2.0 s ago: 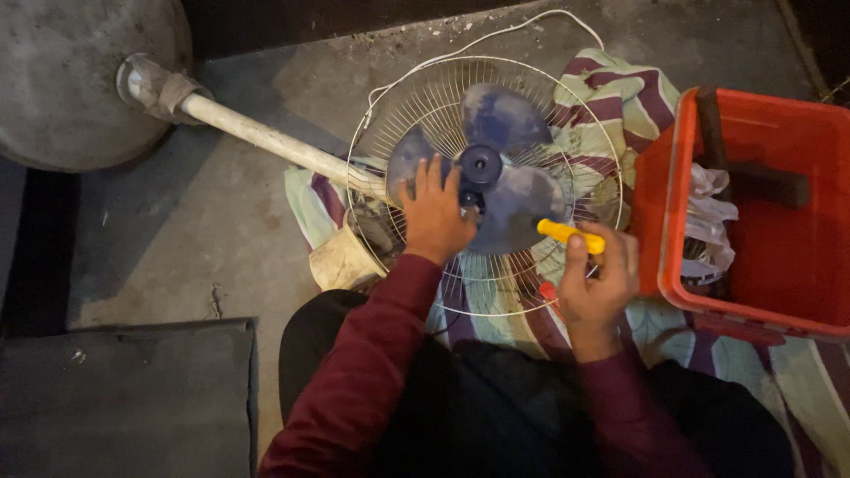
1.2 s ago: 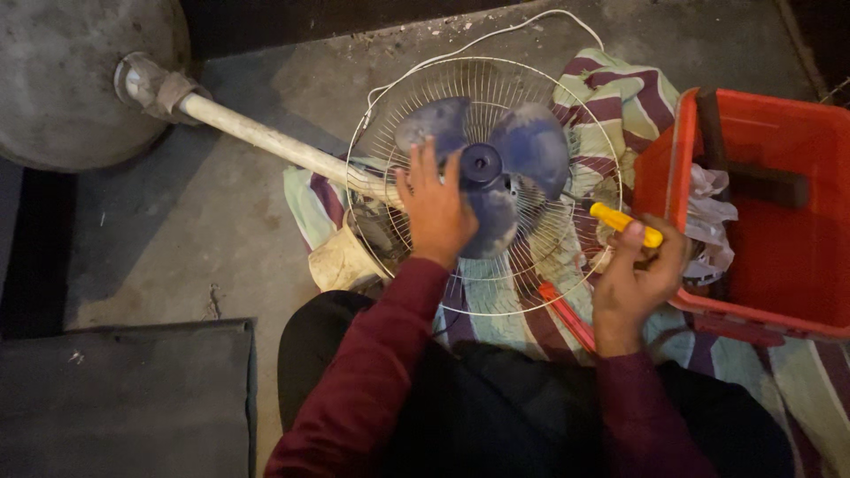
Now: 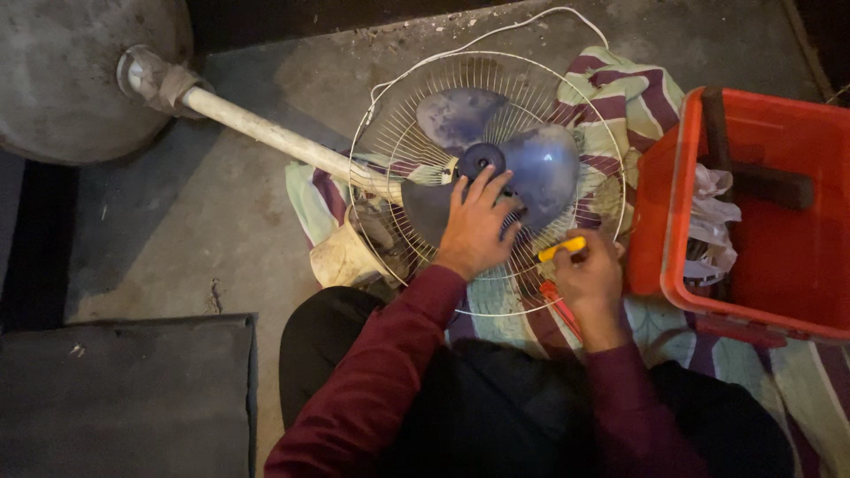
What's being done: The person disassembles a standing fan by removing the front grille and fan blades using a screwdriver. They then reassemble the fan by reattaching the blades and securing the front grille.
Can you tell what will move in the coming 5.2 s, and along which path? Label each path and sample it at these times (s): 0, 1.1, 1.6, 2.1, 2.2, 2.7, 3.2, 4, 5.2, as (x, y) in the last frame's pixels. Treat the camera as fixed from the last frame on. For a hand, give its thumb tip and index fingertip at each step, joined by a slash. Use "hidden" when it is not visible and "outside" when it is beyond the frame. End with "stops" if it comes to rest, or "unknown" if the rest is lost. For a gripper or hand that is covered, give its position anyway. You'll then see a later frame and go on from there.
yellow-handled screwdriver: (555, 251) (538, 237) (544, 224) (534, 227) (527, 229) (604, 203) (556, 216) (533, 231) (548, 234)
left hand: (516, 228)/(518, 208) (501, 214)/(496, 187) (514, 231)/(503, 187) (522, 234)/(503, 184) (527, 234)/(506, 180) (462, 206)/(460, 170) (481, 212)/(470, 176) (504, 213)/(494, 171) (525, 230)/(491, 176)
right hand: (562, 248)/(572, 233) (555, 242)/(558, 244) (553, 220)/(540, 222) (543, 223)/(533, 226) (541, 227)/(530, 229) (605, 219)/(599, 208) (559, 227)/(565, 218) (547, 236)/(539, 238) (560, 231)/(546, 228)

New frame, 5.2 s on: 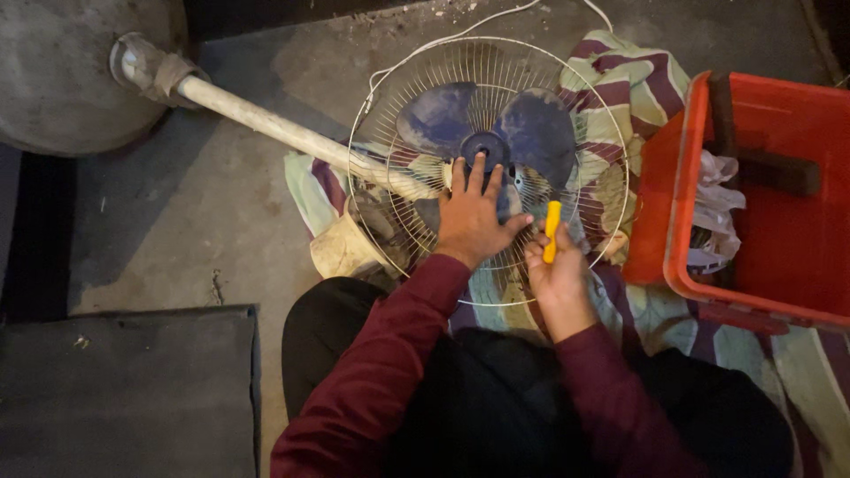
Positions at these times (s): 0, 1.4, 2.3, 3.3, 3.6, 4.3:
yellow-handled screwdriver: (552, 224) (536, 225) (565, 198) (514, 121) (538, 120) (585, 201)
left hand: (529, 221)/(495, 165) (524, 222)/(495, 166) (470, 196)/(459, 150) (492, 184)/(467, 146) (491, 184)/(468, 147) (491, 177)/(464, 140)
right hand: (565, 222)/(551, 219) (550, 224)/(535, 224) (565, 209)/(580, 195) (501, 122)/(518, 109) (530, 114)/(540, 110) (604, 205)/(607, 197)

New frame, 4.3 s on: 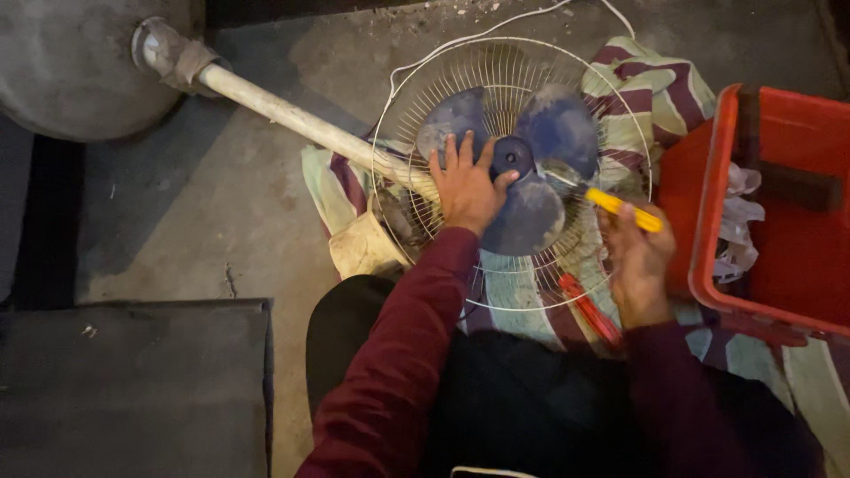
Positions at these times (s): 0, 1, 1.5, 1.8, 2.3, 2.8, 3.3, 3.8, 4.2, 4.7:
yellow-handled screwdriver: (608, 203) (658, 217) (649, 215) (648, 217) (642, 223) (638, 225) (613, 243) (595, 241) (603, 229) (603, 230)
blue three-blade fan propeller: (511, 158) (519, 149) (520, 146) (520, 150) (522, 149) (518, 149) (523, 150) stops
white wire fan grille: (511, 174) (511, 174) (511, 174) (511, 174) (511, 174) (511, 174) (511, 174) (511, 174) (526, 170) (528, 169)
left hand: (517, 175)/(491, 138) (455, 157)/(399, 125) (464, 158)/(425, 124) (479, 165)/(456, 148) (482, 159)/(457, 136) (475, 159)/(428, 134) (518, 202)/(469, 150) (467, 160)/(442, 135) (450, 160)/(439, 158) (459, 172)/(442, 160)
right hand: (628, 207)/(631, 200) (685, 213)/(682, 215) (678, 210)/(675, 212) (677, 213)/(672, 215) (674, 217)/(670, 218) (667, 217)/(662, 220) (630, 223)/(627, 228) (605, 224)/(599, 230) (627, 217)/(617, 219) (627, 215)/(618, 218)

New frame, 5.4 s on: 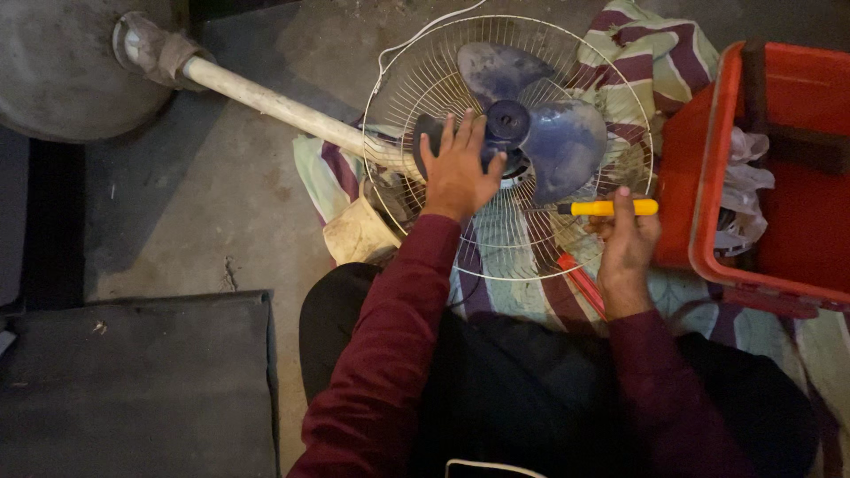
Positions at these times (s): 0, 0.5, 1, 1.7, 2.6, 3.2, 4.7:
yellow-handled screwdriver: (598, 208) (599, 215) (603, 205) (575, 218) (582, 232) (581, 216) (601, 204)
blue three-blade fan propeller: (506, 122) (507, 154) (524, 190) (519, 186) (523, 191) stops
white wire fan grille: (507, 147) (507, 154) (525, 167) stops
left hand: (500, 158)/(476, 114) (507, 202)/(471, 140) (508, 227)/(494, 164) (508, 224)/(494, 163) (505, 220)/(500, 163) stops
right hand: (624, 191)/(614, 198) (626, 197)/(619, 200) (628, 196)/(622, 195) (578, 217)/(583, 209) (584, 227)/(591, 222) (591, 211)/(592, 207) (626, 198)/(609, 200)

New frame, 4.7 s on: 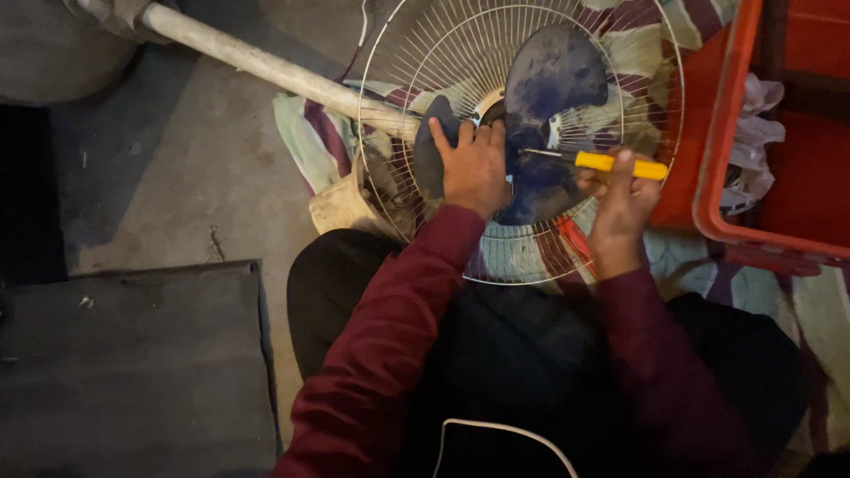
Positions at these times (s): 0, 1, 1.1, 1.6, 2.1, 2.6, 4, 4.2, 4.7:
yellow-handled screwdriver: (602, 162) (596, 160) (601, 158) (646, 163) (640, 163) (626, 173) (582, 171) (602, 176) outside
blue three-blade fan propeller: (521, 149) (517, 149) (519, 147) (519, 145) (509, 111) (502, 77) (498, 66) (512, 76) (530, 65)
white wire fan grille: (521, 126) (516, 123) (517, 120) (516, 116) (504, 109) (505, 102) (506, 85) (517, 96) (556, 32)
metal fan motor: hidden hidden hidden hidden hidden hidden (480, 106) (489, 114) (518, 187)
left hand: (503, 184)/(495, 118) (501, 191)/(490, 122) (500, 191)/(491, 121) (504, 189)/(490, 118) (497, 147)/(475, 80) (485, 141)/(487, 111) (528, 218)/(539, 210) (544, 210)/(559, 194) outside
right hand: (628, 155)/(610, 157) (608, 156)/(601, 155) (623, 148)/(608, 160) (677, 151)/(659, 158) (663, 158)/(658, 154) (666, 162)/(650, 162) (588, 163)/(596, 155) (611, 164)/(614, 158) outside

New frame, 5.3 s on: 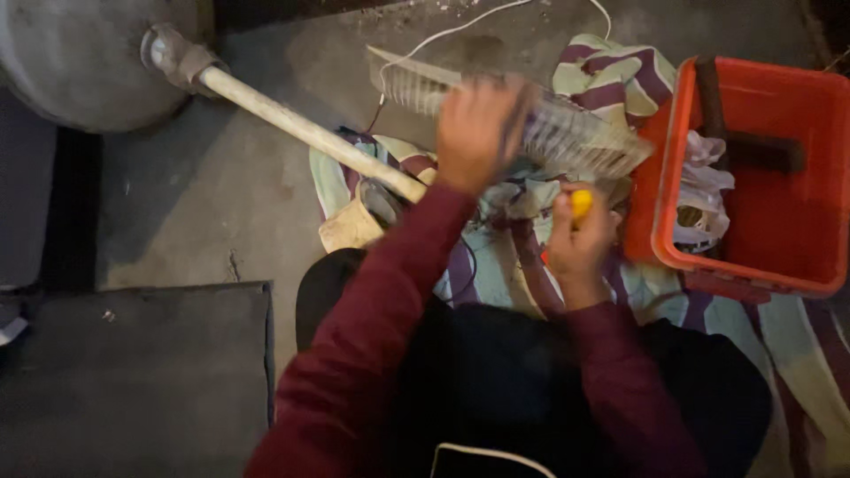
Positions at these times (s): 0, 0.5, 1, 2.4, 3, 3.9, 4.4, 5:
yellow-handled screwdriver: (580, 203) (540, 191) (547, 133) outside outside (625, 22) (575, 54) (709, 139)
blue three-blade fan propeller: (518, 117) (507, 84) (506, 91) hidden hidden hidden (476, 100) (519, 21)
white wire fan grille: (511, 119) (504, 99) (505, 107) (494, 100) (491, 83) (490, 89) (482, 86) (533, 93)
metal fan motor: hidden hidden (481, 176) (508, 172) (497, 169) (499, 183) (496, 173) (484, 93)
left hand: (515, 105)/(511, 76) (482, 169)/(483, 158) (479, 195)/(445, 162) (526, 191)/(471, 174) (519, 187)/(450, 151) (521, 192)/(483, 171) (513, 174)/(470, 168) (511, 133)/(447, 54)
right hand: (569, 198)/(574, 191) (524, 189)/(540, 157) (511, 145)/(543, 115) (558, 42)/(577, 14) (545, 26)/(564, 7) outside (519, 87)/(570, 12) (691, 93)/(689, 114)

